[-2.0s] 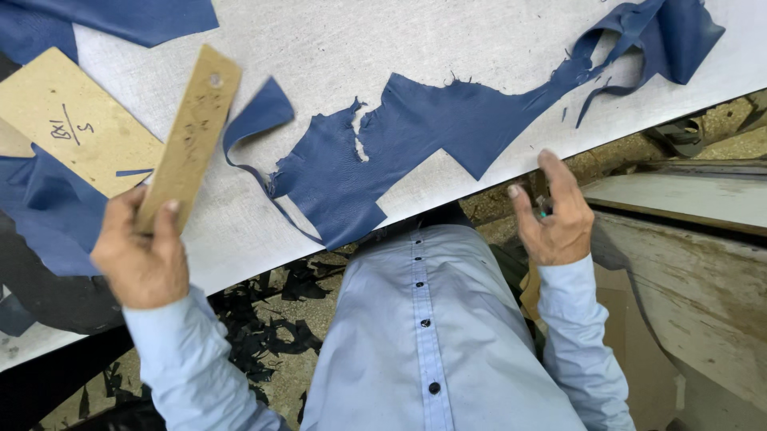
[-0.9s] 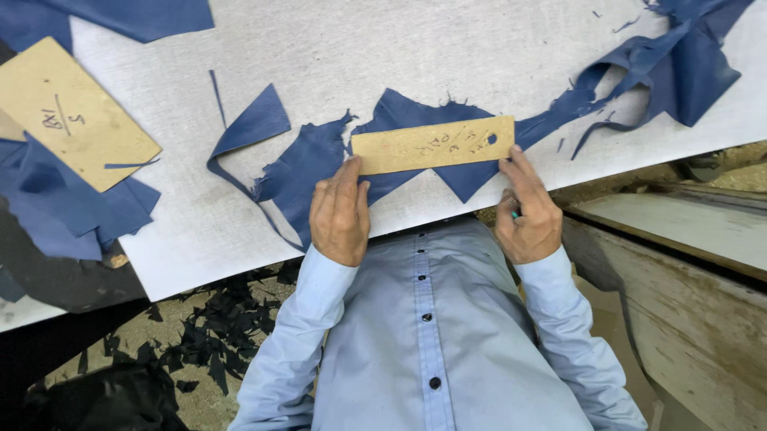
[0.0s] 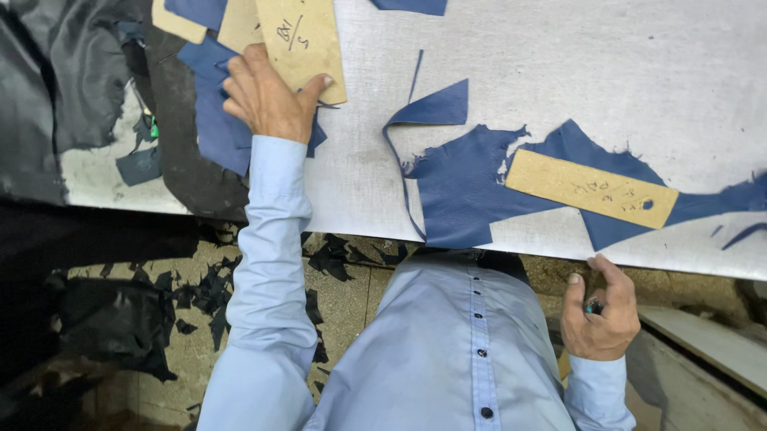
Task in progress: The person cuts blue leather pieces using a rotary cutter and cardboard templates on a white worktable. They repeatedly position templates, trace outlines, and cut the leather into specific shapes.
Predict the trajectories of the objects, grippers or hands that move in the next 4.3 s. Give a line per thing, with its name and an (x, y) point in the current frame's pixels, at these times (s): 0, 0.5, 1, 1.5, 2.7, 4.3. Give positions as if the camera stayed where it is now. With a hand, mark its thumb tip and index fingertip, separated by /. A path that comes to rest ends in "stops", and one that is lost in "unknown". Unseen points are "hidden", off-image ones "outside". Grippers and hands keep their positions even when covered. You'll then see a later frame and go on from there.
rectangular cardboard template with hole: (591, 189) (591, 189) (591, 189) (591, 189) (567, 187) (561, 187)
wide cardboard template marked BX1/S: (300, 43) (504, 215) (540, 410) outside hidden hidden
green-handled cutter: (591, 308) (581, 374) outside hidden (671, 211) outside
left hand: (325, 84)/(263, 52) (452, 214)/(469, 196) (578, 419)/(589, 401) (482, 364)/(465, 346) (584, 300)/(616, 212) (586, 277)/(564, 204)
right hand: (578, 277)/(600, 259) (555, 346)/(596, 321) outside (515, 428)/outside (658, 225)/(679, 212) outside

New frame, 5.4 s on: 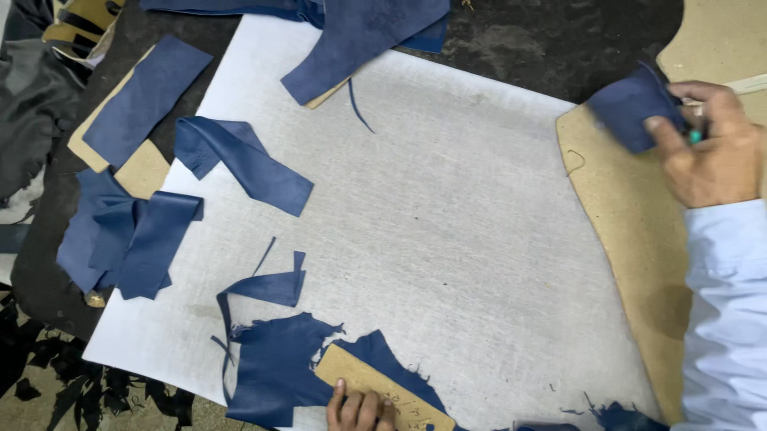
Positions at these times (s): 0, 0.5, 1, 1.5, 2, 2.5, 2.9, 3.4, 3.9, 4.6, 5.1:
rectangular cardboard template with hole: (383, 390) (372, 382) (359, 372) (381, 410) (366, 390) (374, 413) (377, 423) (391, 423) (397, 428) outside (385, 409)
green-handled cutter: (694, 134) (597, 71) (503, 10) outside (344, 360) outside outside outside outside outside outside

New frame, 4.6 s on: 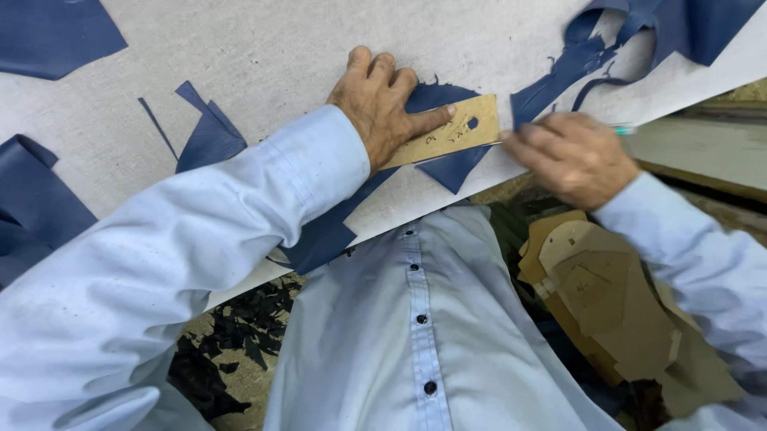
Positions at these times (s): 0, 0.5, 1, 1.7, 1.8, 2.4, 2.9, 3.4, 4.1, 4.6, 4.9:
rectangular cardboard template with hole: (431, 133) (411, 100) (247, 35) stops
green-handled cutter: (605, 132) (559, 150) (526, 111) (210, 131) (61, 116) (454, 143) (484, 105) (457, 221) (553, 53) (538, 137) (569, 133)
ragged blue leather scrap: (336, 227) (336, 227) (335, 156) (268, 213) (268, 213) (284, 199) (385, 199) hidden hidden hidden hidden
long blue leather remnant with tendrils: (635, 42) (635, 42) (635, 42) (635, 42) (635, 42) (635, 42) (635, 42) (635, 42) outside (486, 115) (453, 96)
rectangular blue leather strip: hidden hidden (419, 115) (187, 173) (75, 167) (58, 215) stops
small triangular blue leather offcut: hidden hidden (380, 93) (380, 93) (380, 93) (380, 93) (380, 93) (412, 177) hidden hidden hidden
left hand: (397, 132)/(452, 111) (388, 141)/(391, 81) (392, 172)/(313, 112) (231, 233)/(250, 219) (155, 230)/(174, 214) (281, 199)/(234, 188) (418, 237)/(415, 222) (335, 142)/(318, 123) (417, 111)/(397, 58) (445, 109)/(430, 86) (369, 89)/(362, 92)
right hand: (518, 140)/(504, 127) (531, 129)/(550, 104) (491, 112)/(508, 103) (175, 146)/(154, 115) (24, 130)/outside (431, 130)/(431, 105) (461, 105)/(474, 62) (432, 231)/(431, 216) (540, 39)/(550, 42) (507, 131)/(543, 120) (537, 110)/(548, 117)

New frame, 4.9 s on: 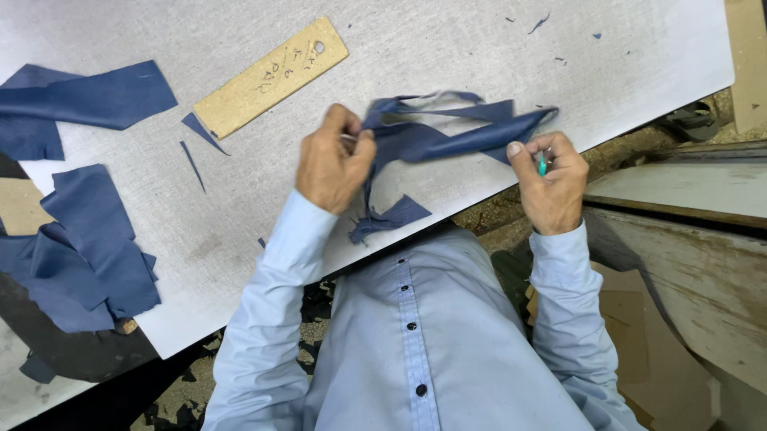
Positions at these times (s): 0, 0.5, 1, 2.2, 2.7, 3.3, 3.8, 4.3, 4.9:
rectangular cardboard template with hole: (271, 78) (271, 78) (271, 78) (300, 65) (297, 80) (406, 179) (404, 173) (392, 178) (395, 177)
green-handled cutter: (542, 164) (474, 159) (638, 124) (427, 239) (363, 253) (478, 233) (482, 217) (482, 224) (385, 165)
long blue leather remnant with tendrils: (437, 138) (362, 170) (397, 170) (389, 169) (369, 178) (335, 172) stops
left hand: (367, 133)/(361, 137) (351, 205)/(301, 169) (300, 221)/(308, 208) (284, 119)/(252, 78) (276, 105)/(249, 80) (366, 184)/(354, 148) (344, 212)/(333, 189) (330, 211)/(326, 203) (458, 259)/(415, 189)
right hand: (512, 147)/(522, 153) (460, 161)/(465, 142) (614, 69)/(620, 70) (376, 251)/(361, 206) (358, 250)/(355, 237) (459, 213)/(470, 196) (468, 203)/(472, 178) (466, 209)/(460, 195) (405, 172)/(387, 160)

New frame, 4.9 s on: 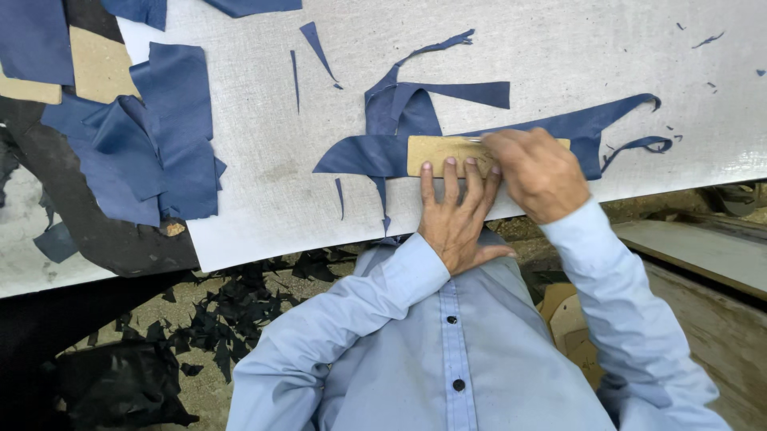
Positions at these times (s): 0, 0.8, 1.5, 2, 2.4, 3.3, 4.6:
rectangular cardboard template with hole: (473, 157) (475, 165) (481, 161) (509, 168) (513, 170) (475, 215) (587, 207)
green-handled cutter: (484, 140) (591, 151) (561, 188) (420, 203) (469, 189) (575, 159) (614, 227)
long blue leather remnant with tendrils: (461, 129) (461, 129) (461, 129) (461, 129) (461, 129) (487, 147) (407, 78)
left hand: (511, 256)/(492, 174) (505, 272)/(497, 180) (495, 203)/(530, 160) (475, 161)/(511, 156) (464, 175)/(513, 161) (466, 172)/(461, 129) (434, 109)/(413, 76)
right hand: (502, 153)/(492, 135) (612, 159)/(593, 143) (560, 205)/(566, 187) (417, 203)/(426, 188) (406, 188)/(412, 176) (550, 148)/(594, 135) (573, 224)/(586, 211)

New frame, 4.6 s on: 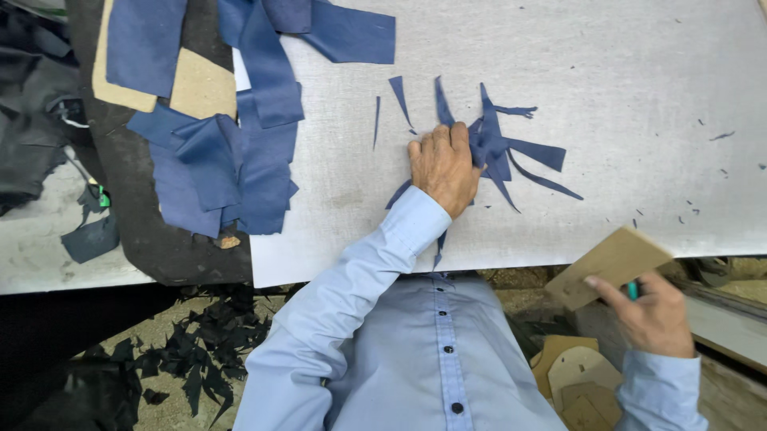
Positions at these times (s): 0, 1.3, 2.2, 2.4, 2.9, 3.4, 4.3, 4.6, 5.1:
rectangular cardboard template with hole: (609, 268) (686, 237) outside stops
green-handled cutter: (632, 290) (712, 247) (746, 159) (758, 130) (620, 247) (664, 192) (727, 193) (705, 189) outside
large irregular blue leather piece: hidden outside outside outside outside (545, 145) (602, 157) (598, 153) (739, 100)
left hand: (478, 165)/(464, 135) (477, 220)/(473, 151) (509, 213)/(503, 189) (534, 197)/(519, 168) (485, 193)/(487, 160) (300, 189)/(259, 161) (556, 230)/(534, 163) (562, 231)/(554, 168) (420, 167)/(428, 151)
right hand: (594, 283)/(606, 272) (689, 234)/(700, 221) unknown

